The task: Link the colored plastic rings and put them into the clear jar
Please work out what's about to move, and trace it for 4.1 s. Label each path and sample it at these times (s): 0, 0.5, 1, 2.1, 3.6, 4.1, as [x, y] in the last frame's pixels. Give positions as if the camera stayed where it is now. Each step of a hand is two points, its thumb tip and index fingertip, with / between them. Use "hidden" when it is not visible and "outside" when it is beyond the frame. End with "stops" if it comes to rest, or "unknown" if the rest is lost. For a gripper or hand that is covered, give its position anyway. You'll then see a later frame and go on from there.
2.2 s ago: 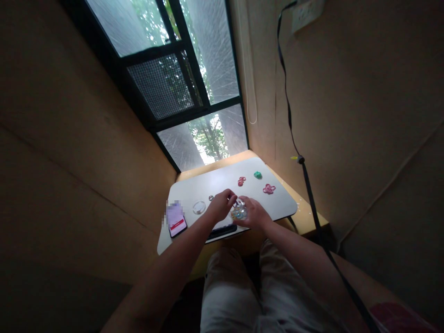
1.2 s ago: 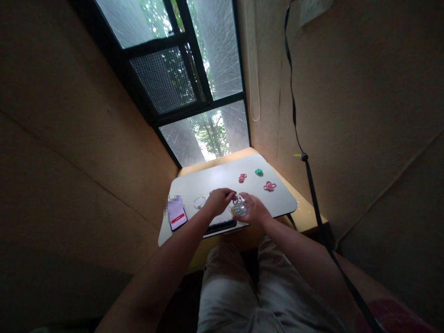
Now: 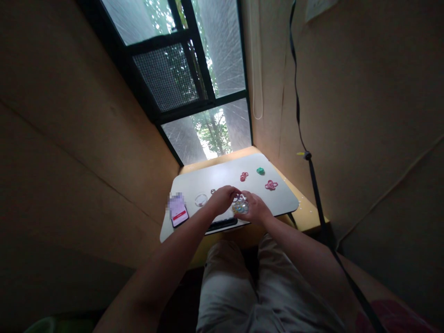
left hand: [236, 194]/[241, 194] [234, 197]/[239, 199] [239, 202]/[238, 206] [228, 206]/[237, 209] [230, 199]/[237, 198] [232, 194]/[236, 195]

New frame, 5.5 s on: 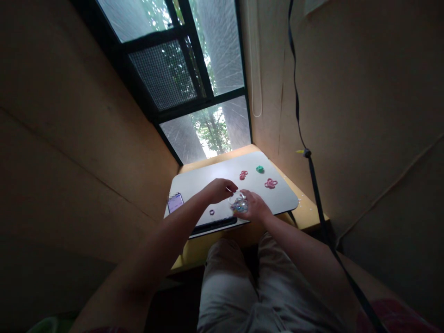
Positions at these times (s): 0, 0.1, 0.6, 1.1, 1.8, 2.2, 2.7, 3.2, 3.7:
dark plastic ring: [212, 212] [212, 212] [212, 212] [212, 212] [214, 213] [227, 194] hidden hidden hidden
left hand: [232, 195]/[237, 191] [233, 194]/[236, 189] [224, 187]/[226, 185] [212, 211]/[213, 211] [214, 213]/[215, 212] [226, 196]/[226, 195] [214, 191]/[214, 186] [215, 194]/[217, 195] [214, 194]/[215, 193]

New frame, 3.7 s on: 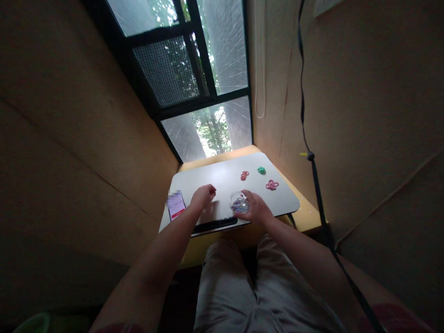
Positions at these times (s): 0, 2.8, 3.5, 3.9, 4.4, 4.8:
clear jar: [239, 203] hidden [259, 201] [246, 193] stops
bunch of pink plastic rings: [272, 186] [279, 187] [245, 192] [226, 194] stops
left hand: [215, 194]/[215, 192] [277, 192]/[280, 189] [249, 188]/[250, 191] [229, 195]/[231, 196] [229, 196]/[228, 193] [228, 195]/[225, 196]

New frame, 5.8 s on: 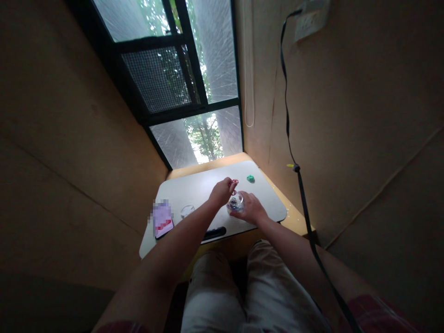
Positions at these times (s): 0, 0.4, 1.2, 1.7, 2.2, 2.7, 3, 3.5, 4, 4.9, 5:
left hand: [236, 183]/[234, 186] [237, 190]/[235, 189] [235, 194]/[236, 191] [235, 192]/[238, 191] [237, 193]/[237, 193] [235, 196]/[237, 195] [234, 196]/[237, 196] [236, 191]/[237, 193] [234, 192]/[238, 189] [239, 201]/[235, 198] [238, 202]/[236, 198]

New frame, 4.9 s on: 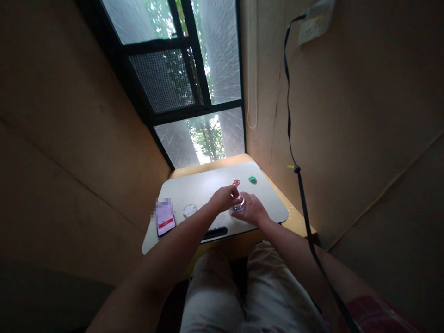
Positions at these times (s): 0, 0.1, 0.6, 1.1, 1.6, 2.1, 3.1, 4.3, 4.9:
bunch of red plastic rings: [237, 183] [237, 183] [237, 183] [237, 183] [237, 183] [237, 183] [237, 184] [224, 199] [233, 203]
left hand: [241, 201]/[237, 198] [239, 202]/[238, 198] [235, 198]/[237, 196] [237, 198]/[234, 196] [235, 200]/[233, 195] [226, 193]/[227, 192] [241, 189]/[242, 185] [225, 195]/[227, 202] [230, 203]/[236, 203]

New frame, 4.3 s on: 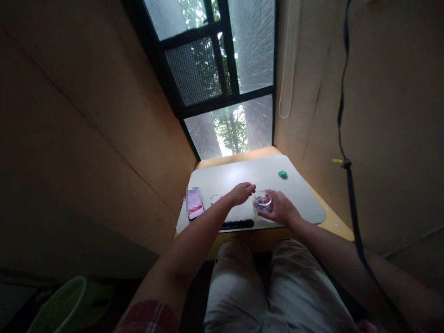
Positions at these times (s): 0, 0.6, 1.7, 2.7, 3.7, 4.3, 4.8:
bunch of red plastic rings: [253, 191] [263, 196] hidden hidden hidden hidden hidden
left hand: [254, 187]/[255, 194] [259, 195]/[265, 197] [260, 192]/[264, 190] [249, 194]/[246, 198] [260, 188]/[259, 189] [264, 191]/[262, 193] [262, 189]/[265, 194]

